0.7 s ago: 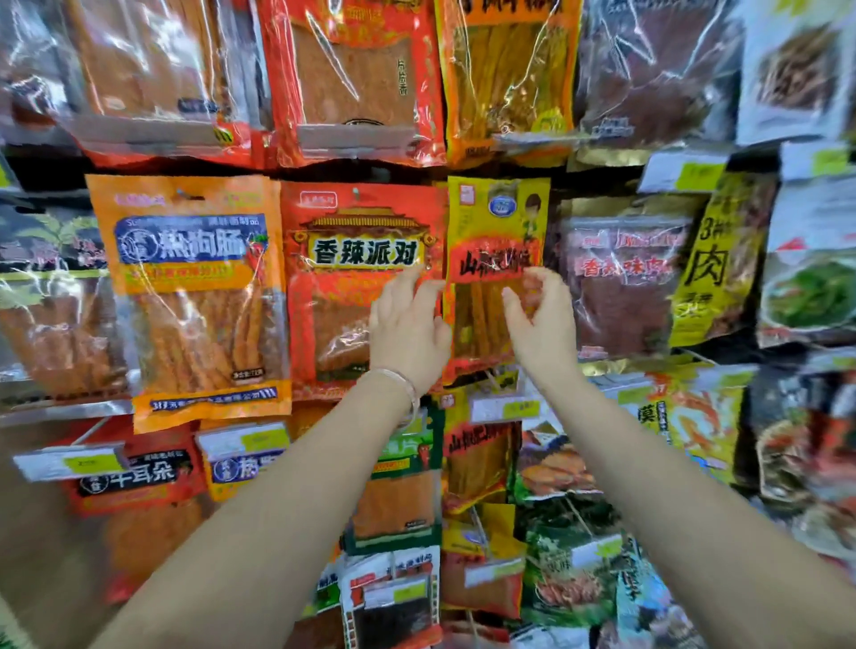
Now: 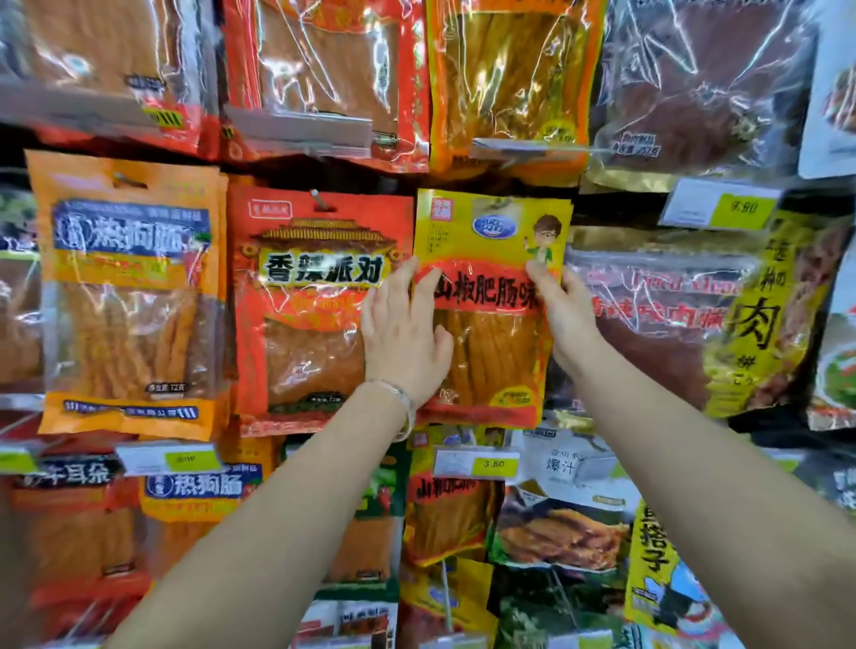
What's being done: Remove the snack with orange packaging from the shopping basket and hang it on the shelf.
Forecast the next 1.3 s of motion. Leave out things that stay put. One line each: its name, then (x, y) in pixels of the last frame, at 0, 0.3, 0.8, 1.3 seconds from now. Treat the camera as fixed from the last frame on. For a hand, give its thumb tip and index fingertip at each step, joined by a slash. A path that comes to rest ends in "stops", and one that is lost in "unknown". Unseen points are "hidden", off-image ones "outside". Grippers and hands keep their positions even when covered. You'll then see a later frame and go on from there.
left hand: (435, 325)/(431, 271) (433, 325)/(423, 268) (439, 335)/(425, 279) (428, 351)/(410, 296)
right hand: (522, 261)/(522, 266) (520, 262)/(522, 260) (518, 292)/(569, 260) (480, 351)/(487, 305)

